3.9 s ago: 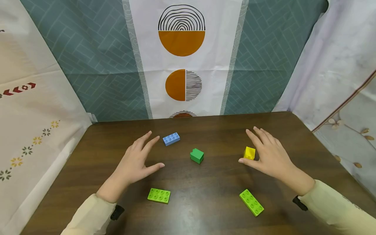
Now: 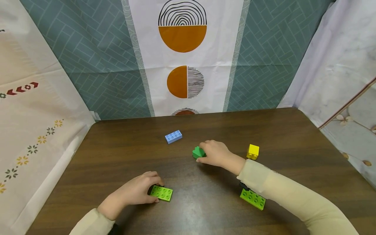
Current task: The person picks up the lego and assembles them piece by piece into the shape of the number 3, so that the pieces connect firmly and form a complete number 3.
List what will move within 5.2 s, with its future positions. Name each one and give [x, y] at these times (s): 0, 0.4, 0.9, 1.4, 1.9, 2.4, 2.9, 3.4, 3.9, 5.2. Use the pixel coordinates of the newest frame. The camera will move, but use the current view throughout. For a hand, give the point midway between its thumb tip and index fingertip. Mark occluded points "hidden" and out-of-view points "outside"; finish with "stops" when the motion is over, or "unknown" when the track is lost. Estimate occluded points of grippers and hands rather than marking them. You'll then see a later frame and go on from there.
lime green flat lego plate: [162, 193] [162, 193] [162, 193] [162, 192] [163, 192] [165, 191] [169, 186] [175, 182] [183, 181] [197, 174]
green square lego brick: [199, 153] [198, 153] [197, 154] [197, 154] [197, 154] [200, 153] [204, 151] [207, 149] [211, 147] [216, 151]
left hand: [158, 195] [158, 194] [157, 194] [157, 194] [158, 194] [160, 192] [164, 188] [170, 184] [177, 182] [192, 175]
right hand: [197, 156] [197, 156] [195, 157] [195, 157] [195, 156] [198, 155] [201, 152] [205, 150] [209, 149] [215, 153]

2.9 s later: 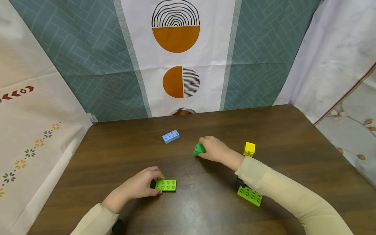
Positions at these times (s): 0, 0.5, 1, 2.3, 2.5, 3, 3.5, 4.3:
lime green flat lego plate: [166, 185] [172, 181] [180, 180] [194, 172] [194, 172] [196, 170] stops
green square lego brick: [200, 149] [203, 147] [207, 146] [212, 149] [211, 150] [209, 154] [208, 158] [206, 161]
left hand: [161, 188] [167, 183] [174, 181] [189, 174] [189, 173] [192, 173] stops
right hand: [198, 151] [201, 149] [205, 148] [212, 151] [211, 153] [210, 157] [208, 160] [206, 163]

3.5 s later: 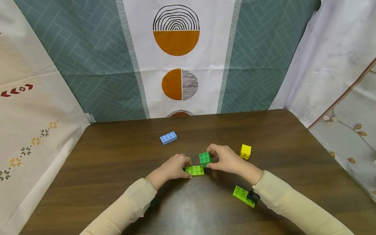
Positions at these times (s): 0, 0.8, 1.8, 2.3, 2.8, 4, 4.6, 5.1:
green square lego brick: [205, 159] [203, 162] [201, 164] stops
right hand: [205, 161] [204, 164] [201, 166] [200, 168] [199, 169] [200, 169] [200, 170] [199, 162]

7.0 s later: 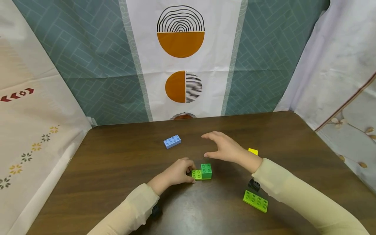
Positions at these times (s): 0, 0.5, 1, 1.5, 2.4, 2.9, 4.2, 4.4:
light blue rectangular lego brick: [172, 142] [172, 142] [172, 142] [172, 142] [172, 142] [172, 143] [182, 142] [183, 142]
right hand: [202, 146] [192, 141] [182, 140] [177, 139] [173, 141] [174, 142] [184, 142] [186, 142]

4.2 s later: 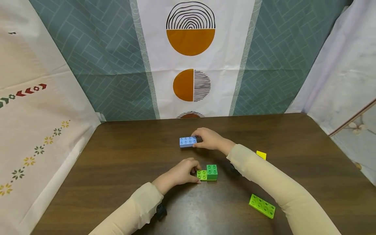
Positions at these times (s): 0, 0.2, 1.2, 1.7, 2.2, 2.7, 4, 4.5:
light blue rectangular lego brick: [188, 142] [190, 142] [198, 142] [203, 147] [207, 153] [208, 163] [208, 167] [208, 167]
right hand: [191, 142] [192, 142] [200, 143] [206, 148] [210, 155] [211, 164] [211, 168] [211, 169]

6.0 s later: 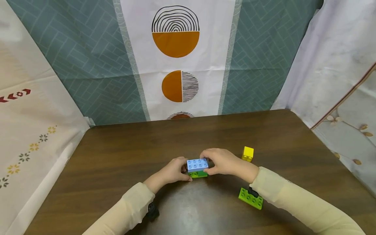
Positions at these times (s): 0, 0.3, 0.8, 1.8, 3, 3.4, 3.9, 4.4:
right hand: [201, 167] [200, 166] [202, 164] [222, 159] [241, 155] [243, 156] stops

